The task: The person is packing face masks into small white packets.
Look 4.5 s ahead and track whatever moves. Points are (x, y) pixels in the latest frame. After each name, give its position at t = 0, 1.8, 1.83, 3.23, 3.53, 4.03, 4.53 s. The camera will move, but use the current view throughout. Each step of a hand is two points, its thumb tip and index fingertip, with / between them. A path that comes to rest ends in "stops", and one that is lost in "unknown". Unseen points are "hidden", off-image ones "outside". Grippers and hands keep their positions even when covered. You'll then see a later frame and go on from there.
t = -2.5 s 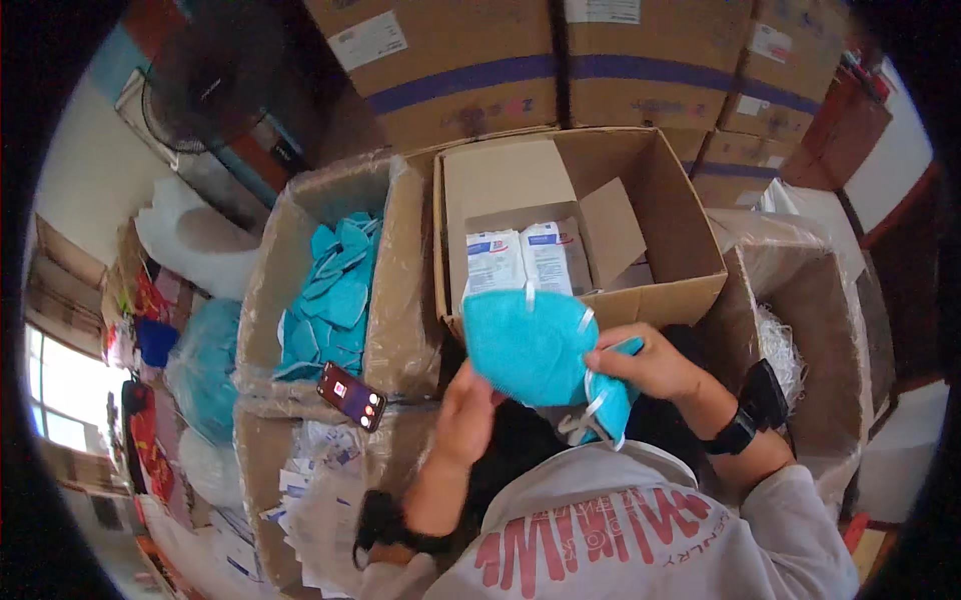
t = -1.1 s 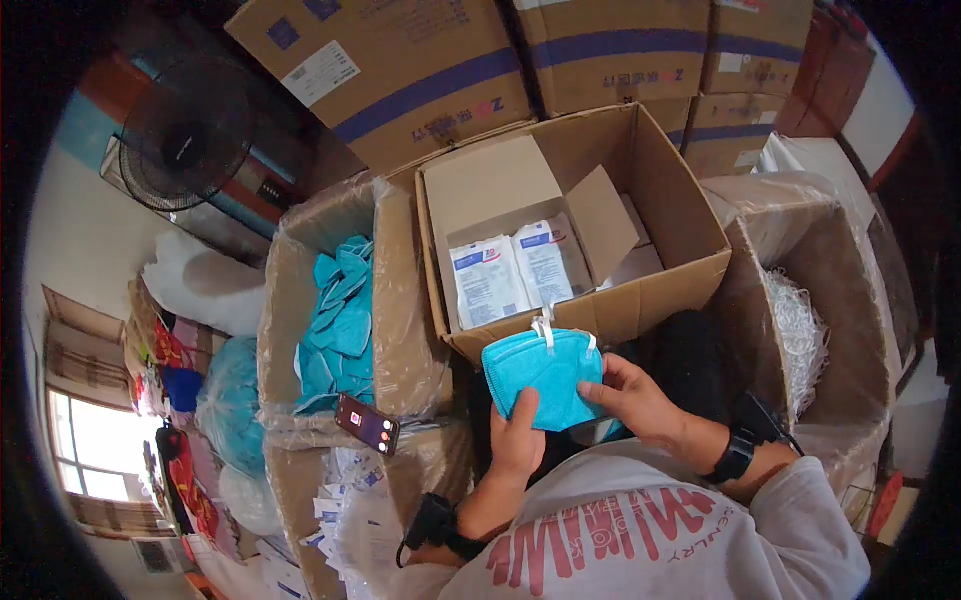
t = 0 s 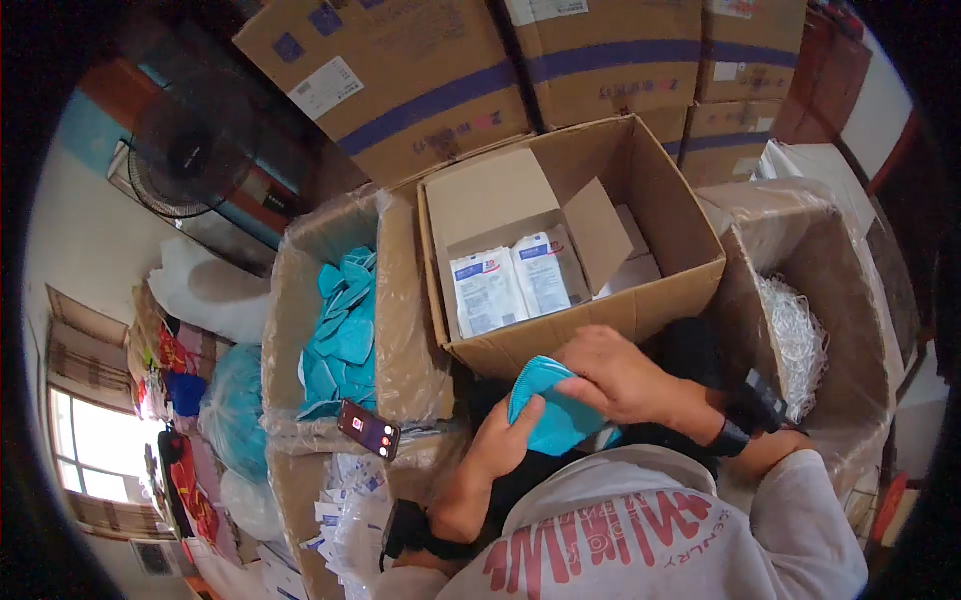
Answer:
stack of teal face masks with white straps: (553, 408) (465, 485) (476, 503) hidden hidden (475, 421) (419, 360)
left hand: (533, 397)/(546, 393) (514, 433)/(505, 420) (530, 457)/(520, 445) (575, 530)/(574, 533) (569, 507)/(573, 516) (421, 302)/(441, 332) (357, 270)/(374, 282)
right hand: (563, 390)/(568, 365) (587, 371)/(592, 394) (583, 382)/(587, 401) (692, 505)/(674, 511) (745, 422)/(753, 434) (544, 311)/(524, 348) (540, 428)/(529, 455)

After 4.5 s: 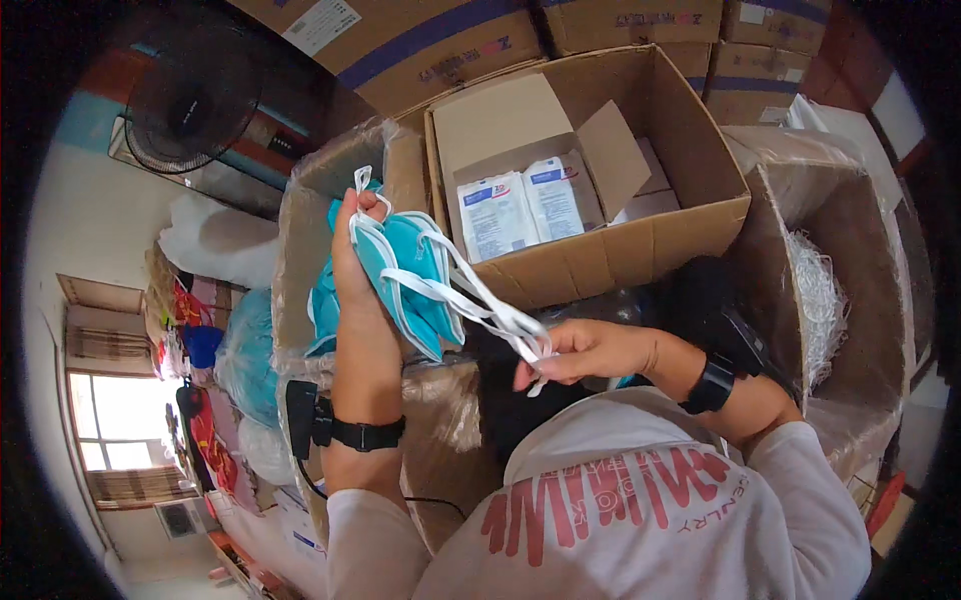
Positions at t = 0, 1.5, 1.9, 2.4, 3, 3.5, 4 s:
stack of teal face masks with white straps: (408, 282) (525, 439) (549, 419) (538, 418) (552, 420) (526, 424) (549, 410)
left hand: (346, 193)/(364, 203) (569, 404)/(565, 408) (578, 418)/(579, 440) (552, 360)/(562, 392) (577, 425)/(580, 439) (531, 381)/(550, 380) (529, 330)/(549, 341)
right hand: (539, 359)/(527, 390) (567, 419)/(580, 408) (638, 425)/(639, 430) (583, 377)/(583, 373) (628, 432)/(636, 438) (746, 334)/(742, 354) (561, 377)/(557, 379)

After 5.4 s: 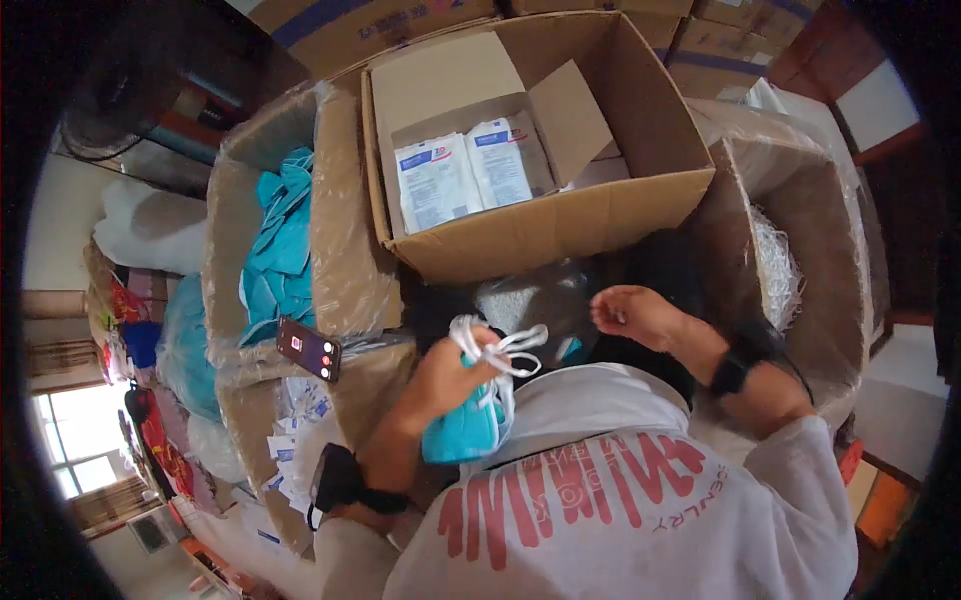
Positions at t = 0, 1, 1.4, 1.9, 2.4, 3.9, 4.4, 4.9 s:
stack of teal face masks with white straps: (470, 417) (450, 276) (382, 252) (431, 272) (449, 230) hidden hidden hidden
white printed mask packets: (437, 181) (437, 181) (437, 181) (437, 181) (437, 181) (437, 181) (438, 186) (457, 165)
left hand: (502, 361)/(500, 354) (430, 223)/(445, 253) (311, 204)/(332, 205) (345, 200)/(382, 208) (367, 173)/(391, 193) (478, 205)/(463, 180) (430, 206)/(407, 201) (435, 172)/(431, 177)
right hand: (605, 291)/(596, 305) (425, 340)/(446, 343) (455, 350)/(464, 336) (464, 291)/(468, 294) (378, 391)/(405, 375) (495, 195)/(500, 186) (489, 185)/(520, 169) (467, 185)/(487, 155)

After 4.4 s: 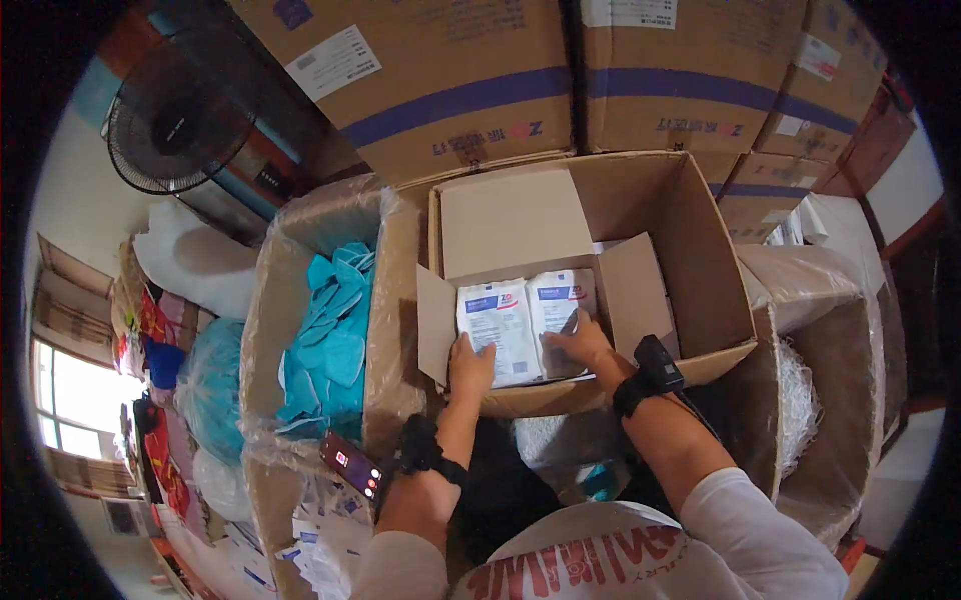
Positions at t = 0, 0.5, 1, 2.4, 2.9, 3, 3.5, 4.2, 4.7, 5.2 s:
white printed mask packets: (499, 330) (522, 319) (548, 365) (529, 540) (544, 531) (548, 545) (544, 541) (550, 548) (554, 541) (560, 513)
stack of teal face masks with white straps: hidden hidden hidden hidden (541, 500) (554, 509) (557, 524) (551, 530) (563, 522) (656, 409)
left hand: (488, 346)/(464, 334) (499, 320)/(493, 320) (507, 359)/(502, 326) (530, 465)/(534, 469) (494, 458)/(498, 449) (513, 471)/(514, 460) (522, 480)/(521, 471) (517, 478)/(519, 469) (522, 478)/(524, 466) (500, 467)/(502, 454)
right hand: (547, 336)/(578, 318) (529, 340)/(549, 306) (592, 360)/(577, 345) (573, 550)/(585, 538) (618, 536)/(625, 512) (601, 525)/(603, 511) (554, 511)/(554, 492) (560, 520)/(553, 510) (559, 507)/(569, 501) (725, 375)/(706, 373)

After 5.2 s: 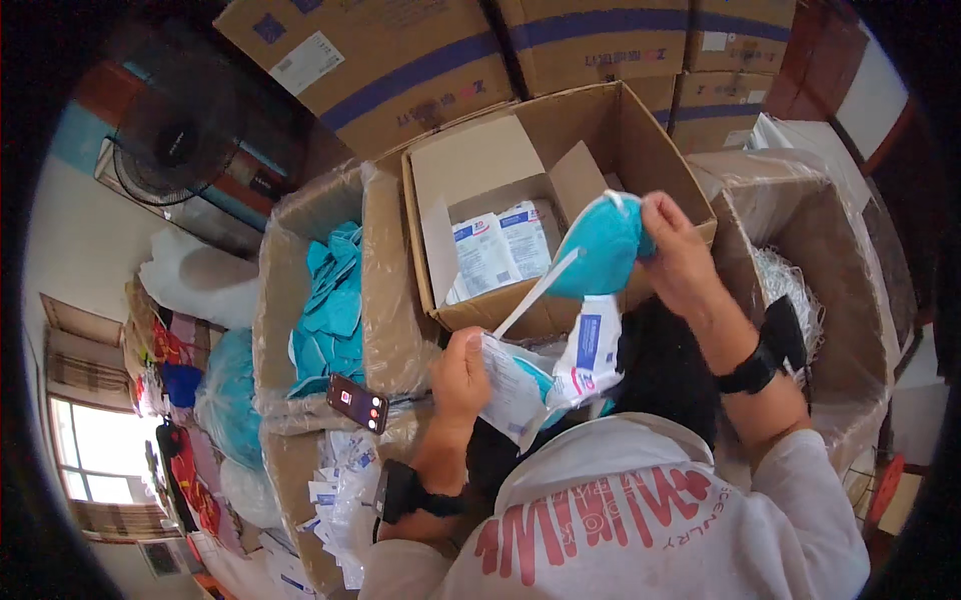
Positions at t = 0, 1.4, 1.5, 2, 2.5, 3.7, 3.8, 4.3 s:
white printed mask packets: (541, 381) (299, 495) (328, 511) hidden hidden hidden hidden hidden
stack of teal face masks with white straps: (599, 247) (702, 198) (691, 205) (586, 255) (551, 333) (535, 343) (534, 344) (534, 352)
left hand: (475, 338)/(478, 333) (284, 535)/(281, 534) (332, 530)/(326, 529) (364, 442)/(363, 428) (509, 341)/(510, 327) (488, 348)/(517, 325) (514, 349)/(522, 329) (531, 362)/(528, 338)
right hand: (650, 200)/(636, 208) (730, 189)/(709, 191) (714, 192)/(696, 198) (630, 233)/(620, 244) (635, 284)/(622, 297) (581, 334)/(573, 320) (577, 335)/(571, 319) (577, 341)/(569, 329)

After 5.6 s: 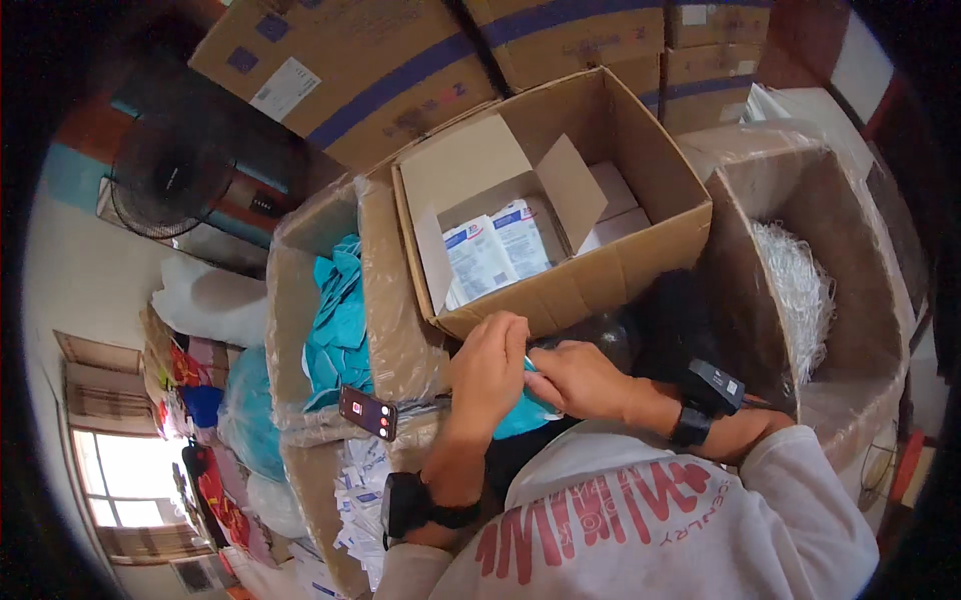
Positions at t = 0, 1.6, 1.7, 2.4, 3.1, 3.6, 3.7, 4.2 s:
stack of teal face masks with white straps: (524, 405) hidden hidden (545, 450) (428, 357) (400, 352) (397, 354) (360, 352)
left hand: (517, 323)/(517, 326) (577, 469)/(578, 481) (576, 468)/(577, 480) (546, 451)/(552, 460) (367, 241)/(396, 269) (338, 250)/(361, 266) (336, 253)/(356, 268) (295, 284)/(317, 287)
right hand: (526, 383)/(540, 374) (631, 468)/(634, 462) (640, 467)/(643, 462) (762, 340)/(772, 359) (500, 333)/(499, 401) (516, 359)/(497, 364) (515, 377)/(500, 392) (541, 355)/(561, 379)

